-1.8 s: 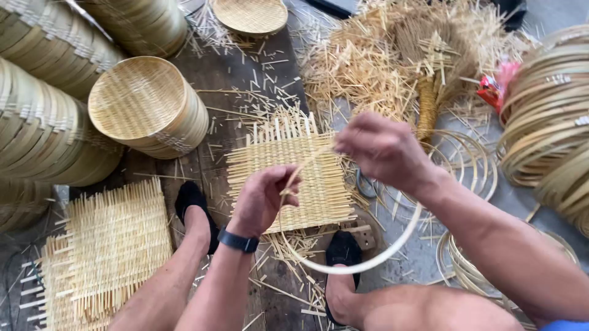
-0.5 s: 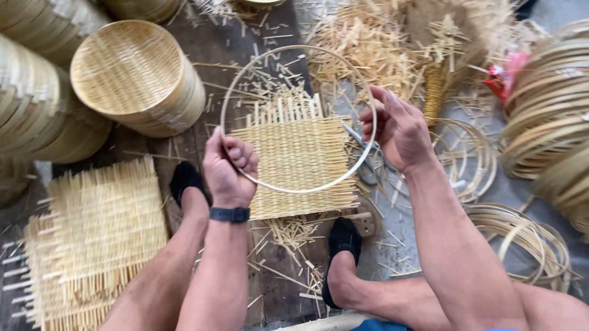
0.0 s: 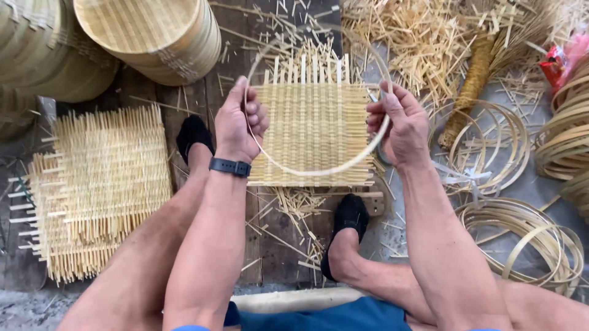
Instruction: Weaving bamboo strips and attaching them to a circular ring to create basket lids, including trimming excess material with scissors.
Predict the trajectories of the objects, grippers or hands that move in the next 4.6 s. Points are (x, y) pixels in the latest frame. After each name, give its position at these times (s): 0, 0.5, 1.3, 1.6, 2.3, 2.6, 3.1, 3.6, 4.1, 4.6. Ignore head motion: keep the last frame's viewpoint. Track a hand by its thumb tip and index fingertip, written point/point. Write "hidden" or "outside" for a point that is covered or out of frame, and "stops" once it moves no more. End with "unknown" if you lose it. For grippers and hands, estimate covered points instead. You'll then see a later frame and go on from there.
pale bamboo ring: (318, 101) (301, 131) (304, 130) (307, 134) (320, 126) (322, 126) (321, 130) (314, 139) (309, 144) (308, 140)
woven bamboo mat: (310, 131) (310, 131) (310, 131) (310, 131) (327, 99) (325, 95) (324, 91) (325, 97) (326, 105) (320, 100)
left hand: (243, 79)/(251, 97) (253, 136)/(248, 129) (258, 133)/(252, 134) (264, 136)/(257, 139) (318, 91)/(312, 75) (306, 82)/(310, 85) (313, 81)/(313, 79) (307, 89)/(306, 96) (308, 92)/(306, 100) (285, 80)/(278, 71)
right hand: (391, 94)/(381, 86) (349, 130)/(351, 123) (351, 132)/(357, 125) (353, 136)/(357, 129) (295, 178)/(296, 140) (296, 179)/(291, 147) (295, 172)/(291, 150) (325, 93)/(324, 95) (339, 94)/(336, 112) (292, 80)/(291, 81)

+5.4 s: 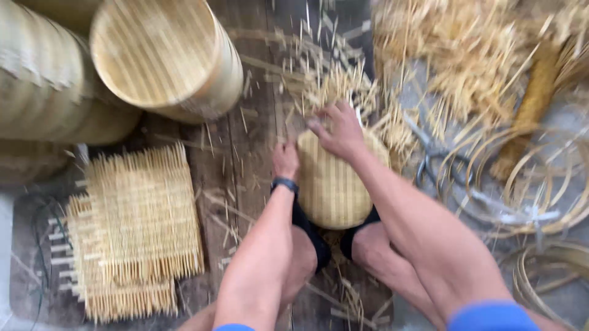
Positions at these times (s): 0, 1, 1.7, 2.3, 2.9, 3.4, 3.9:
woven bamboo mat: (337, 177) (326, 126) (325, 131) (321, 128) (325, 138) (336, 136) (324, 139)
round wooden mold: hidden (329, 175) (327, 181) (325, 179) (324, 186) (328, 182) (323, 188)
metal scissors: (434, 154) (434, 154) (434, 154) (427, 159) (424, 231) (409, 196) (389, 183)
left hand: (291, 137)/(288, 145) (315, 215)/(324, 201) (340, 195)/(342, 165) (336, 178)/(312, 149) (308, 160)/(283, 149) (312, 151)/(295, 146) (306, 157)/(289, 149)
right hand: (311, 126)/(320, 116) (425, 184)/(445, 165) (457, 189)/(475, 173) (430, 189)/(443, 172) (413, 243)/(431, 227) (402, 207)/(419, 206) (387, 200)/(404, 185)

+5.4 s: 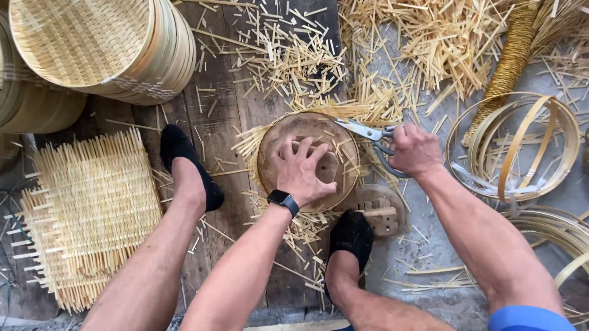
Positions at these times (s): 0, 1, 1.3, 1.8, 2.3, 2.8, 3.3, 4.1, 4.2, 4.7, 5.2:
metal scissors: (375, 137) (374, 130) (370, 133) (375, 135) (375, 136) (373, 135) (374, 132) (375, 134) (369, 134) (422, 156) (435, 105)
left hand: (332, 185)/(325, 146) (338, 176)/(299, 129) (330, 182)/(307, 128) (321, 184)/(315, 130) (313, 190)/(324, 137) (342, 173)/(316, 137) (331, 185)/(327, 148) (326, 186)/(315, 154) (323, 184)/(317, 153) (282, 142)/(243, 125) (298, 18)/outside
right hand: (396, 145)/(399, 139) (381, 142)/(396, 129) (391, 140)/(397, 133) (393, 140)/(399, 137) (391, 144)/(398, 139) (391, 139)/(397, 137) (382, 138)/(395, 133) (384, 142)/(399, 136) (374, 146)/(395, 136) (414, 169)/(428, 169) (428, 118)/(444, 118)

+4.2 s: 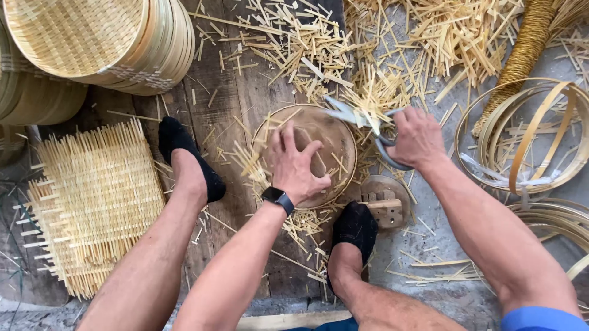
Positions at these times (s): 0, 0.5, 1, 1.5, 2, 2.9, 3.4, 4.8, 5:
pale bamboo ring: hidden hidden hidden hidden hidden hidden hidden (243, 115) (265, 129)
woven bamboo mat: (305, 105) hidden hidden hidden hidden hidden hidden (243, 115) (265, 129)
round wooden mold: (305, 156) (309, 155) (309, 155) (329, 161) (331, 160) (325, 148) (324, 143) (339, 148) (337, 142)
metal scissors: (373, 125) (427, 147) (441, 93) (425, 111) stops
left hand: (326, 177)/(319, 146) (283, 135)/(244, 118) (294, 4)/outside (324, 106)/(317, 113) (323, 105)/(317, 107) (280, 164)/(287, 163) (297, 175)/(300, 175) (158, 116)/(180, 119) (192, 135)/(209, 137)
right hand: (378, 138)/(399, 126) (419, 160)/(434, 160) (434, 107)/(452, 107) (362, 120)/(364, 110) (358, 123)/(360, 121) (372, 173)/(365, 169) (363, 171)/(360, 175) (368, 170)/(341, 156) (368, 170)/(335, 168)

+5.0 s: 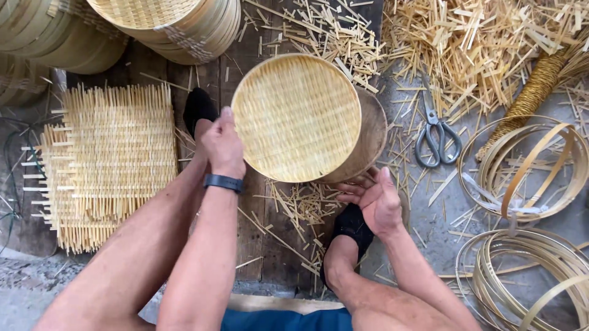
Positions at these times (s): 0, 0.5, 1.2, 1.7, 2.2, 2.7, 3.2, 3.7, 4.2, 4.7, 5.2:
pale bamboo ring: (295, 118) (331, 124) outside outside outside outside outside outside outside hidden hidden
woven bamboo mat: (295, 118) (331, 124) outside outside outside outside outside outside outside hidden hidden
round wooden mold: (364, 138) (337, 146) (337, 146) (337, 146) (337, 146) (337, 146) (337, 146) (337, 146) (337, 146) hidden hidden
woven bamboo mat: (121, 149) (121, 149) (121, 149) (121, 149) (121, 149) (120, 145) (130, 150) (139, 149) outside (346, 115) (338, 132)
left hand: (228, 110)/(241, 116) (286, 171)/(293, 147) (159, 19)/outside (168, 38)/(168, 26) (167, 156)/(133, 148) (159, 163)/(149, 163) (166, 198)/(113, 180) (138, 204)/(130, 214) (116, 172)/(108, 176) (256, 95)/(248, 94) (283, 133)/(265, 119)
right hand: (388, 169)/(355, 163) (348, 196)/(340, 198) (353, 203)/(345, 199) (355, 203)/(347, 199) (354, 204)/(347, 200) (354, 202)/(347, 200) (358, 203)/(350, 201) (364, 203)/(356, 202) (366, 201)/(358, 200) (438, 138)/(410, 125) (384, 142)/(385, 136)

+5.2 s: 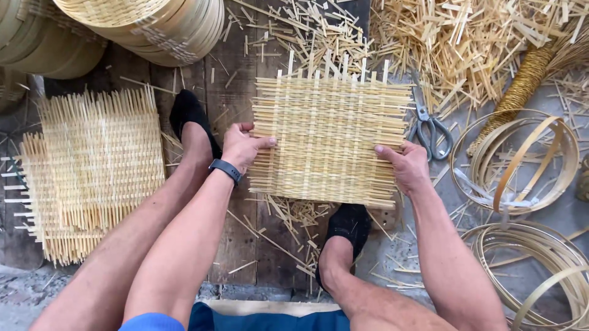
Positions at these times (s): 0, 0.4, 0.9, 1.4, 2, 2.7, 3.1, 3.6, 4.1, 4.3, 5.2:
woven bamboo mat: (329, 138) (337, 133) (346, 135) (324, 205) stops
golden bamboo ring: (518, 162) (518, 162) (559, 161) outside hidden hidden hidden outside (342, 264) (343, 246) (332, 156)
left hand: (273, 140)/(254, 125) (319, 178)/(294, 180) (325, 190)/(319, 187) (395, 178)/(405, 173) (380, 199)/(400, 195) (421, 234)/(410, 216) (323, 141)/(335, 177) (322, 119)/(330, 186) (297, 104)/(305, 126) (285, 99)/(287, 122) (275, 135)/(274, 131)
right hand: (377, 149)/(377, 142) (379, 146)/(380, 139) (519, 187)/(539, 183) outside (420, 227)/(472, 197) (459, 205)/(471, 179) (370, 178)/(375, 172) (342, 185)/(355, 181) (450, 128)/(422, 137) (443, 130)/(437, 104) (385, 138)/(391, 121)

